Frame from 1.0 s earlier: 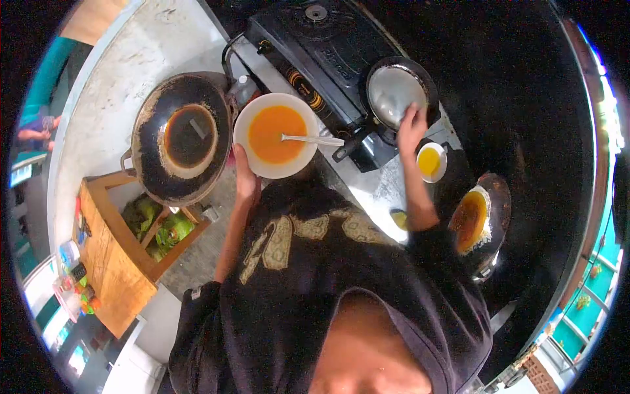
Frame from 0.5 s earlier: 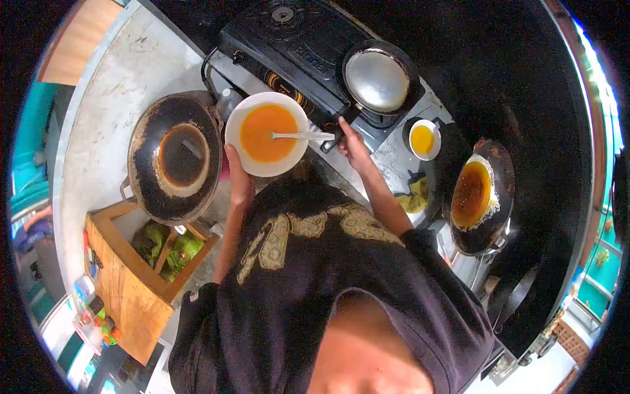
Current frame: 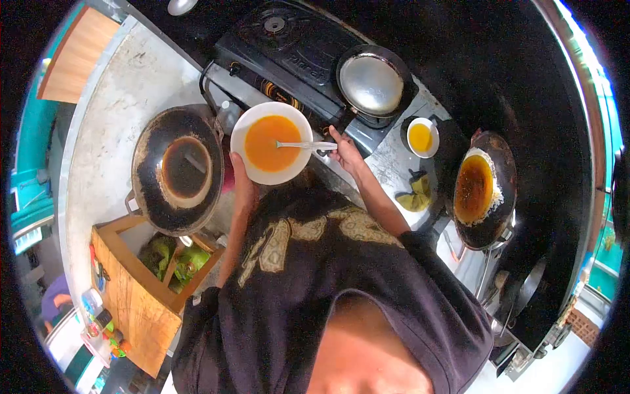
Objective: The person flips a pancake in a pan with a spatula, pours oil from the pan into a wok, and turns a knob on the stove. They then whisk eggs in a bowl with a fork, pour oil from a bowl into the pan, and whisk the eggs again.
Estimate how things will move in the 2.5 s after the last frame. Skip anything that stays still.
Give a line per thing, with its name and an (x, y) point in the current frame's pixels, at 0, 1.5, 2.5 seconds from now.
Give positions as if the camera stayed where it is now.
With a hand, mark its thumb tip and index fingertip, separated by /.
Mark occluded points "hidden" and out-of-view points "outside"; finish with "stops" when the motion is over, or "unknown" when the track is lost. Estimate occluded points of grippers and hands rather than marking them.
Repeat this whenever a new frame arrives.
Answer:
white bowl of beaten eggs: (272, 143) (380, 185) (387, 179)
metal fork: (306, 145) (398, 203) (400, 188)
left hand: (233, 153)/(249, 141) (357, 172)/(356, 163) (372, 172)/(368, 168)
right hand: (331, 126)/(330, 137) (378, 236)/(383, 233) (391, 277)/(393, 273)

